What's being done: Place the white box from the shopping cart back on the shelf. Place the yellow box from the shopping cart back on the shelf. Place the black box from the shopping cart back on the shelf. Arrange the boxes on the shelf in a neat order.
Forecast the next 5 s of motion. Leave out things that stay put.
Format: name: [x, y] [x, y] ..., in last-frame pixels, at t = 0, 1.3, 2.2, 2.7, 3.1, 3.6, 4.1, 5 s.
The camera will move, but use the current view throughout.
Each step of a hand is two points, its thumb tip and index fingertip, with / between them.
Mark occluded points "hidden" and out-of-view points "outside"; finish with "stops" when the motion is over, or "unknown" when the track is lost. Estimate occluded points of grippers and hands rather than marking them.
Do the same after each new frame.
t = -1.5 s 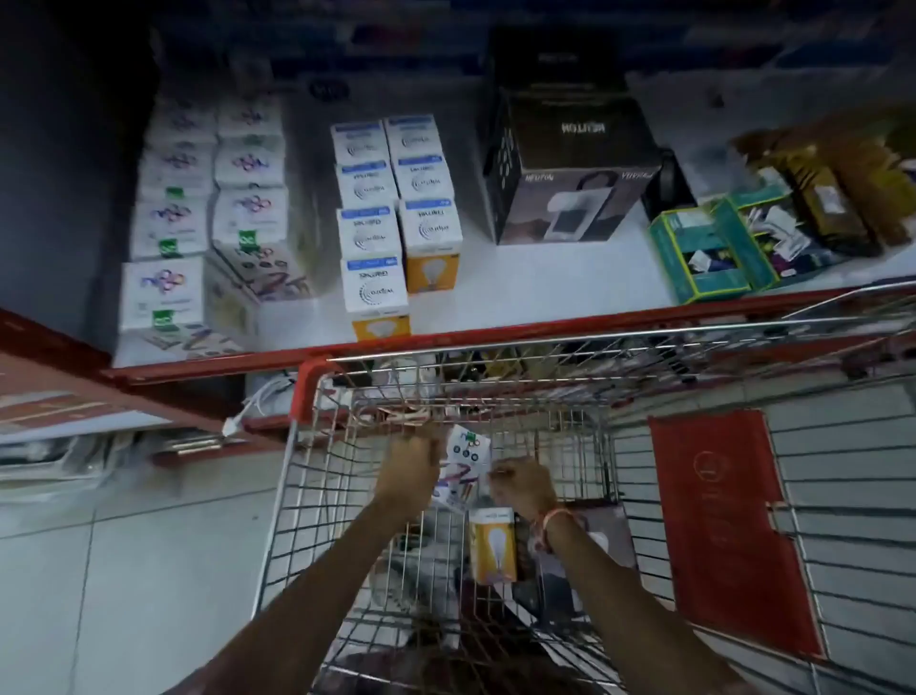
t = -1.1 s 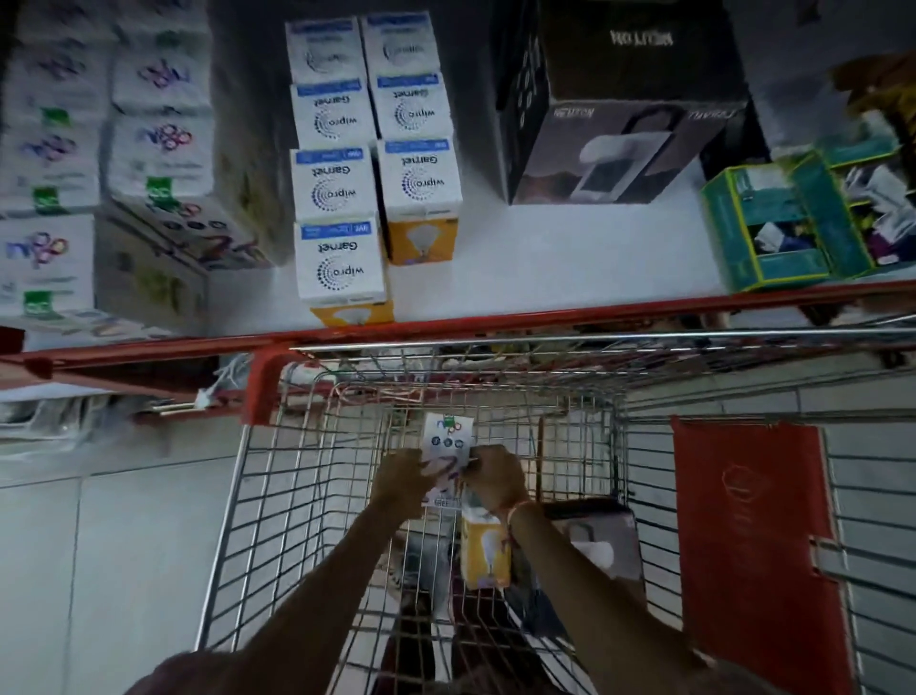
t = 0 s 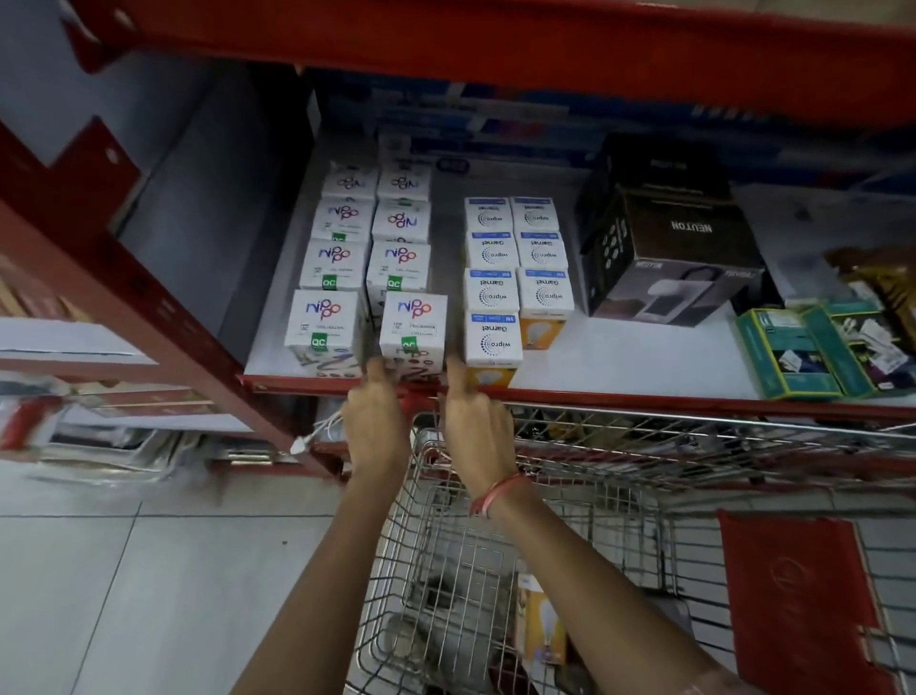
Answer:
yellow Wipro bulb box: [540, 619] [533, 574] [570, 357] stops
black Neuton box: [630, 645] [630, 645] [630, 645] [634, 638] [630, 594] [724, 414] [735, 318] [726, 331]
left hand: [404, 386]/[380, 367] [514, 575]/[517, 554] [548, 395]/[532, 360] [600, 658]/[592, 649] [594, 641]/[570, 570] [639, 480]/[618, 423] [663, 377]/[642, 356] [345, 401]/[367, 311]
right hand: [458, 398]/[455, 355] [543, 567]/[545, 535] [609, 397]/[614, 383] [650, 646]/[658, 654] [659, 629]/[686, 583] [733, 513]/[813, 494] [746, 395]/[805, 386] [461, 377]/[464, 356]

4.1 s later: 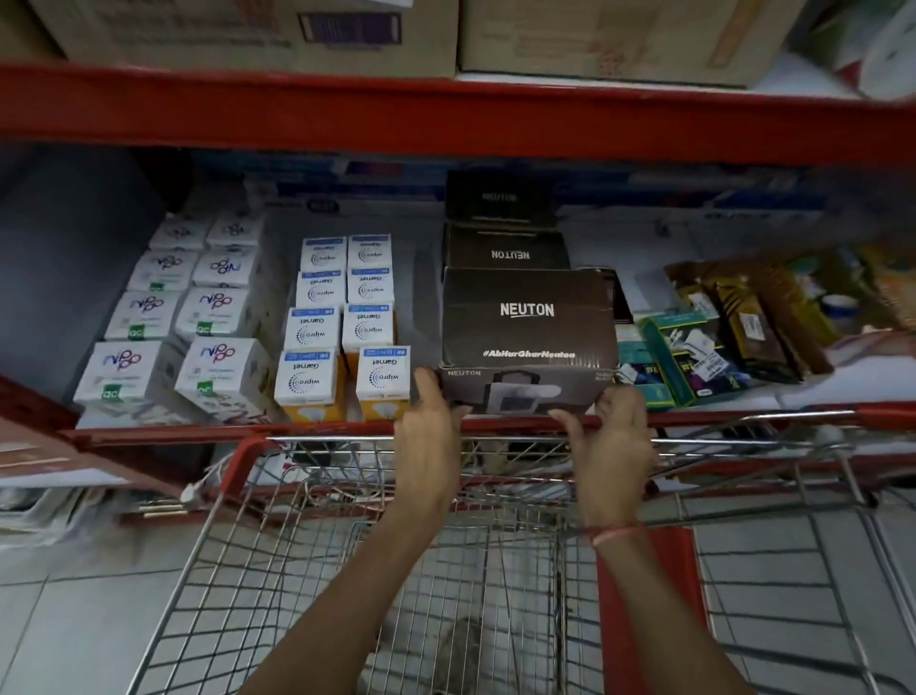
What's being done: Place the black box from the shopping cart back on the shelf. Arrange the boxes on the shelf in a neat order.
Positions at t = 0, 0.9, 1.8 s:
left hand: [462, 402]/[437, 384] [133, 451]/[135, 361] [243, 423]/[258, 352]
right hand: [547, 414]/[596, 401] [232, 420]/[248, 398] [389, 371]/[412, 373]

